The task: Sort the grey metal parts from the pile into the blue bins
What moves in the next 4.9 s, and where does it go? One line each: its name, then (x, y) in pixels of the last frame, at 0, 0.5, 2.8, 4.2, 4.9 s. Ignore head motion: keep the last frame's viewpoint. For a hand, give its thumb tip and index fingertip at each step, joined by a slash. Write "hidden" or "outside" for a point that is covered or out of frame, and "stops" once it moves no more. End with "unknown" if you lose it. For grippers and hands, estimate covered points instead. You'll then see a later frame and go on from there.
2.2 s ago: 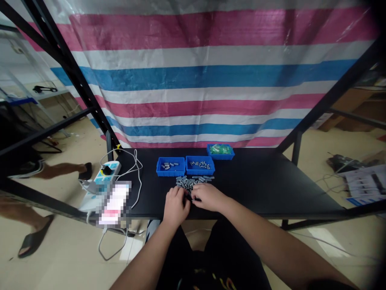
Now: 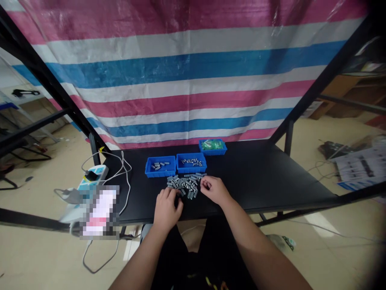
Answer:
right hand: (203, 186)/(203, 187) (201, 165)/(202, 164) (224, 164)/(230, 171) (219, 162)/(220, 156) (222, 162)/(222, 155)

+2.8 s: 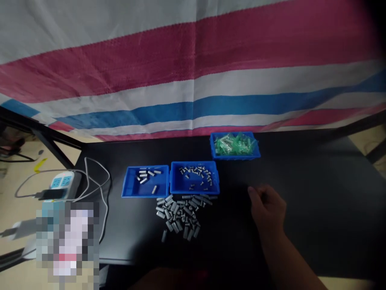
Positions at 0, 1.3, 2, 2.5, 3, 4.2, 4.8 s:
right hand: (250, 187)/(258, 201) (242, 188)/(245, 172) (247, 185)/(248, 171) (245, 181)/(250, 165) (235, 181)/(242, 163) stops

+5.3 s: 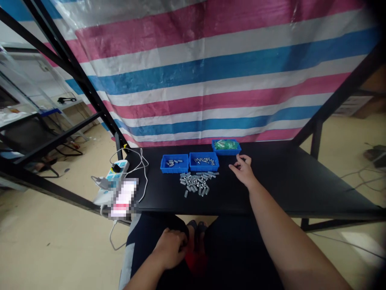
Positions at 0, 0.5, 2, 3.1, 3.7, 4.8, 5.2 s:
small shiny metal part: hidden hidden hidden hidden hidden (199, 186) (210, 165)
left hand: (186, 250)/(187, 246) (195, 250)/(195, 247) (195, 253)/(198, 243) (197, 252)/(196, 247) (197, 250)/(199, 245) (191, 204)/(194, 199) (181, 163)/(180, 163)
right hand: (229, 164)/(233, 154) (229, 164)/(233, 154) (247, 181)/(234, 188) (247, 166)/(241, 170) (214, 179)/(212, 176) (202, 186)/(202, 187) (209, 168)/(209, 169)

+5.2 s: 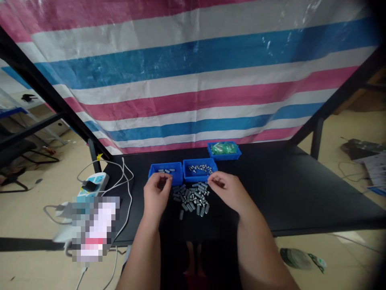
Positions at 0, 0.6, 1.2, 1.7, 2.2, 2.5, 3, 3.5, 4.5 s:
small shiny metal part: (209, 180) (207, 189) (209, 171) hidden hidden hidden hidden hidden hidden
grey metal cylinder: hidden hidden hidden hidden hidden (190, 202) (180, 182) hidden hidden
left hand: (172, 178)/(170, 178) (167, 183)/(163, 181) (173, 184)/(170, 176) (173, 185)/(171, 178) (190, 197)/(192, 188) (191, 200)/(192, 197) (177, 181)/(176, 179) (181, 190)/(183, 187) (190, 196)/(196, 195)
right hand: (208, 183)/(208, 184) (210, 195)/(210, 195) (210, 172)/(212, 171) (214, 187)/(211, 183) (204, 203)/(205, 204) (194, 202)/(194, 202) (200, 191)/(203, 192) (205, 200)/(204, 201) (206, 182)/(207, 183)

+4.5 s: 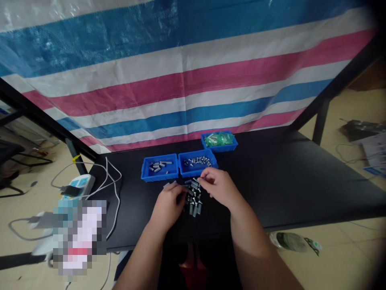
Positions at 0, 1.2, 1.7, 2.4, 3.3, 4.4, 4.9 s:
blue bin with grey cylindrical parts: (160, 168) (160, 165) (151, 162) (152, 153) stops
blue bin with small shiny parts: (198, 163) (197, 162) (186, 157) (185, 150) stops
pile of grey metal parts: (192, 197) (192, 197) (192, 197) (192, 197) (185, 175) stops
left hand: (183, 194)/(189, 193) (182, 175)/(183, 167) (174, 167)/(173, 165) (174, 158)/(173, 154) (183, 184)/(182, 165) (185, 177)/(188, 176) (181, 172)/(183, 172)
right hand: (198, 179)/(200, 180) (205, 172)/(213, 177) (197, 172)/(198, 167) (200, 187)/(190, 176) (184, 183)/(181, 164) (193, 168)/(191, 166) (190, 171)/(186, 170)

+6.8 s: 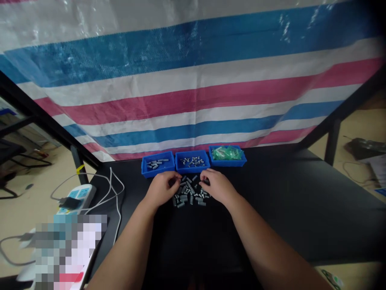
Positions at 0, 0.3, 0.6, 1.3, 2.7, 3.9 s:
left hand: (179, 181)/(182, 179) (181, 189)/(185, 188) (185, 191)/(188, 189) (185, 191)/(189, 189) (182, 179)/(185, 179) (190, 185)/(188, 180)
right hand: (202, 182)/(202, 182) (196, 181)/(200, 184) (198, 178)/(197, 172) (198, 187)/(200, 187) (206, 189)/(207, 186) (191, 185)/(190, 181)

